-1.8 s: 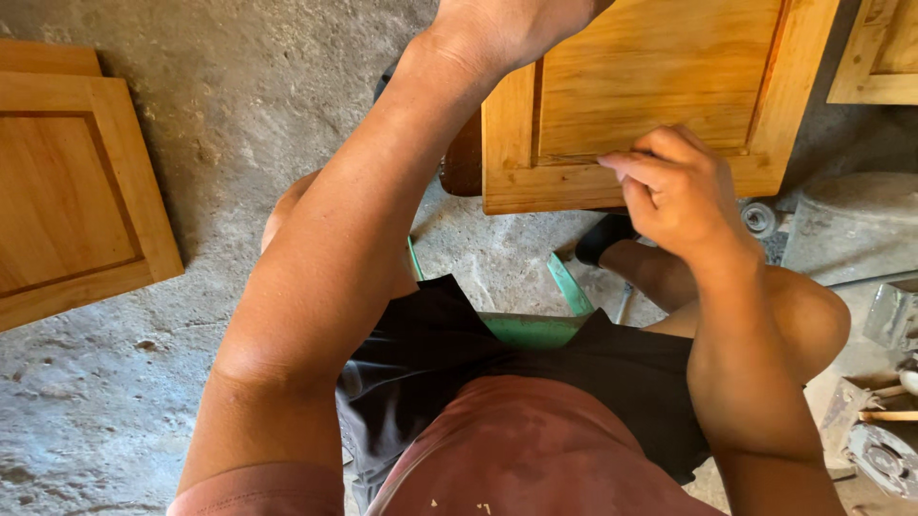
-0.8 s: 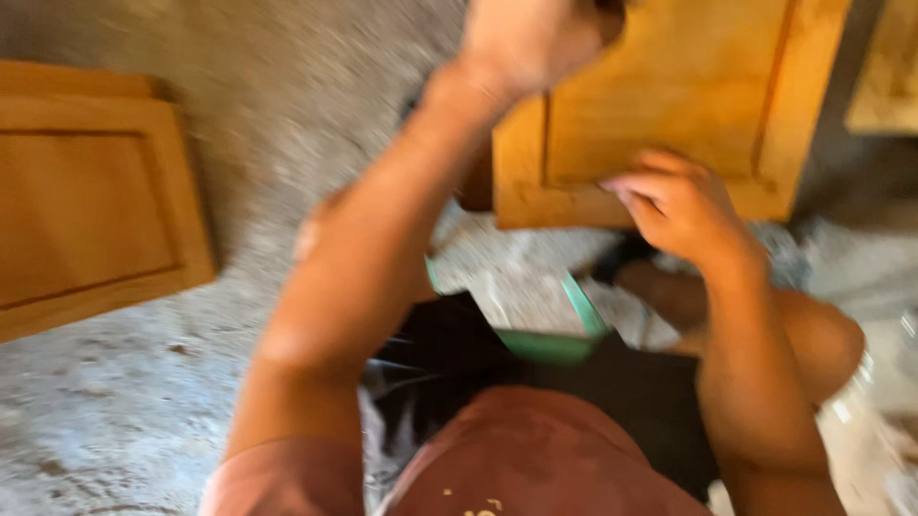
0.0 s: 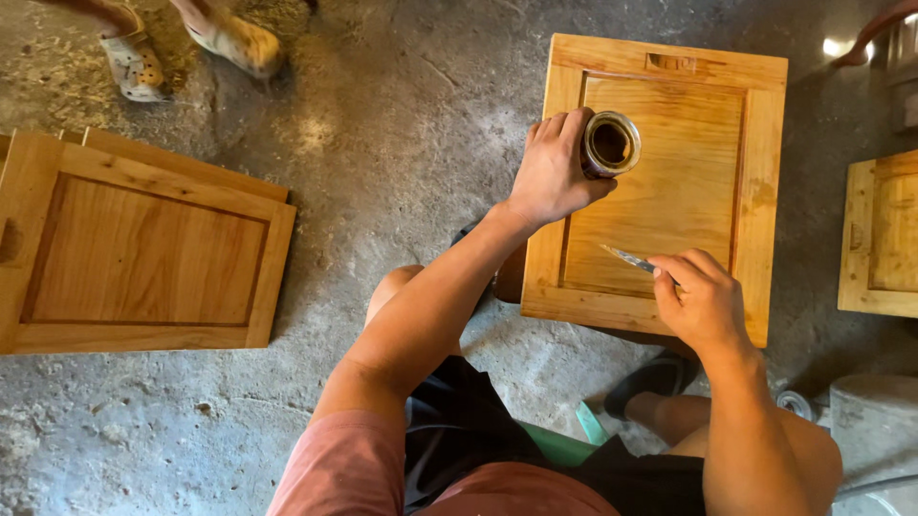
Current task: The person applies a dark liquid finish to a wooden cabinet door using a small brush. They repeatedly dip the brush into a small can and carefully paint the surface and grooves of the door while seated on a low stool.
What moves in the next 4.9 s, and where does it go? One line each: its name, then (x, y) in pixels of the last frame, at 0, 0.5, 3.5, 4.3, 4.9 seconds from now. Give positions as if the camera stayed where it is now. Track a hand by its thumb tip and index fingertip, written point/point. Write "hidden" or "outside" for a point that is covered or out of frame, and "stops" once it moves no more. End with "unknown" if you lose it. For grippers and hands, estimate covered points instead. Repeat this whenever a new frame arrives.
small can of dark finish: (608, 145) (599, 141) (616, 166) (618, 172) (628, 178)
thin knife-like applicator: (635, 261) (627, 256) (618, 294) (646, 296) (689, 304)
left hand: (608, 186)/(591, 119) (597, 177)/(582, 111) (606, 187)/(597, 157) (608, 190)/(595, 174) (620, 196)/(614, 173)
right hand: (660, 271)/(653, 259) (653, 264)/(646, 253) (644, 302)/(626, 294) (675, 306)/(662, 299) (711, 318)/(702, 300)

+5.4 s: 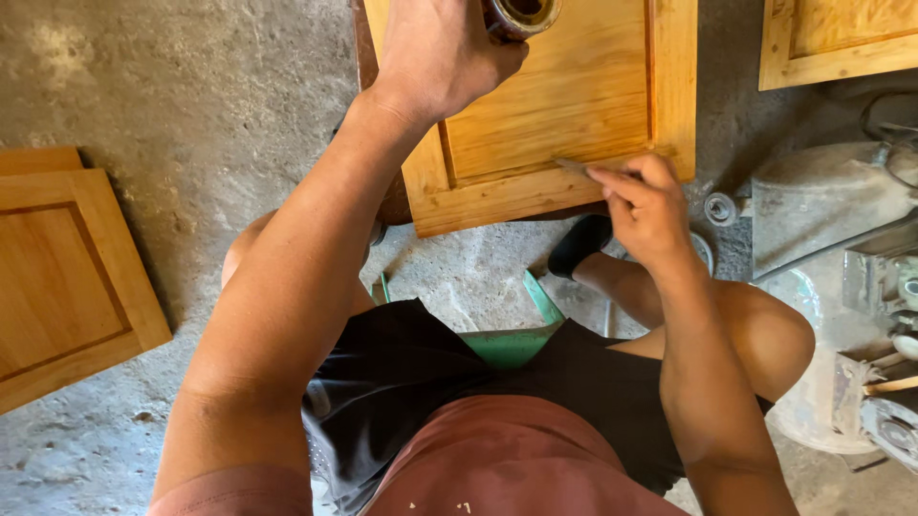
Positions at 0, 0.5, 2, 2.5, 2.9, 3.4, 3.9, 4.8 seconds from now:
small can of dark finish: (521, 13) hidden hidden (568, 37) (568, 40) (568, 44) (565, 48) (573, 53)
thin knife-like applicator: (579, 168) (578, 162) (615, 157) (595, 158) (587, 162) (564, 166) (640, 144) (612, 178)
right hand: (612, 185)/(594, 165) (607, 183)/(589, 168) (659, 162)/(640, 147) (629, 165)/(601, 159) (616, 165)/(589, 164) (604, 163)/(576, 162) (675, 149)/(637, 146) (581, 191)/(551, 180)

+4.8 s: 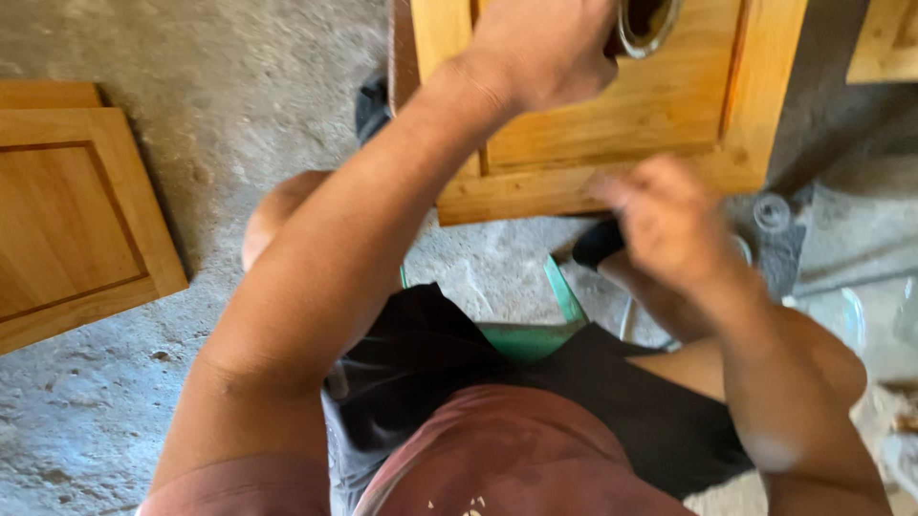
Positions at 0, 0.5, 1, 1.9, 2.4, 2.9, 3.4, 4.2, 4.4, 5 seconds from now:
wooden cabinet door: (617, 79) (617, 79) (617, 79) (617, 79) (617, 79) (635, 3) outside (616, 31) (624, 2) (630, 67)
small can of dark finish: (644, 20) (656, 20) (671, 19) (697, 39) (698, 120) stops
thin knife-like applicator: (666, 176) (645, 194) (686, 150) (781, 46) (780, 19) (702, 140) (641, 173) (709, 176) (732, 117) (773, 103)
right hand: (628, 190)/(595, 174) (657, 241)/(653, 211) (733, 222)/(725, 196) (798, 88)/(797, 65) (792, 50)/(798, 44) (731, 161)/(731, 154) (660, 183)/(654, 187) (706, 181)/(697, 190) (734, 130)/(725, 136) (819, 61)/(817, 53)

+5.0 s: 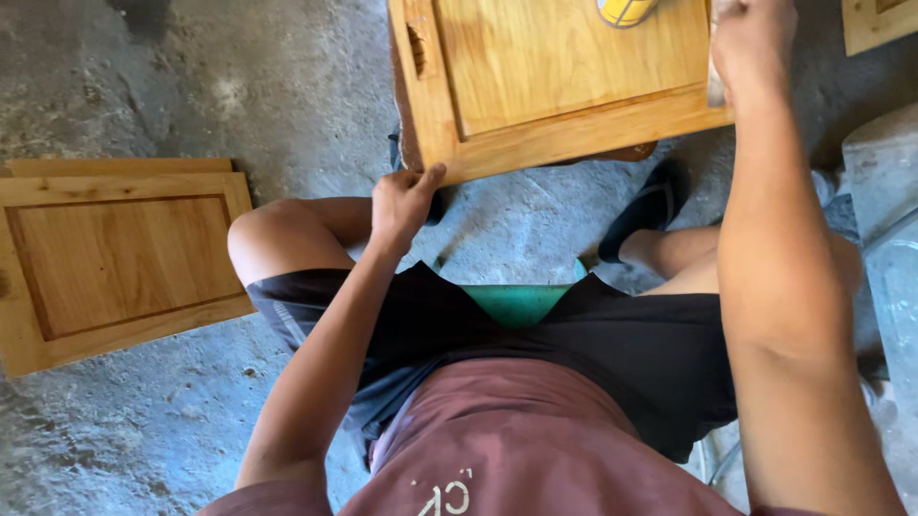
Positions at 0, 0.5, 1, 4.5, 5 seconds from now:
wooden cabinet door: (574, 50) (583, 31) (576, 1) stops
small can of dark finish: (625, 9) (625, 9) outside hidden hidden
thin knife-like applicator: (716, 57) (737, 7) outside hidden (485, 18)
left hand: (440, 163)/(425, 183) (545, 111)/(512, 78) outside unknown
right hand: (738, 12)/(737, 8) (760, 26)/(759, 16) outside (538, 19)/(515, 10) (502, 41)/(498, 22)

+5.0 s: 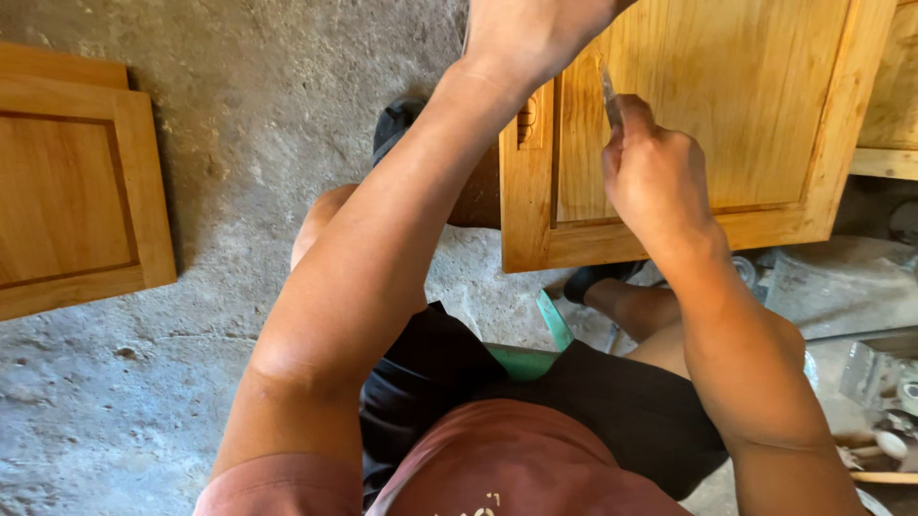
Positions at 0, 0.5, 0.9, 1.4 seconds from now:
thin knife-like applicator: (610, 97) (583, 100) hidden hidden
right hand: (620, 133)/(623, 109) (589, 143)/(588, 107) (577, 147)/(584, 145) (581, 155)/(584, 137)

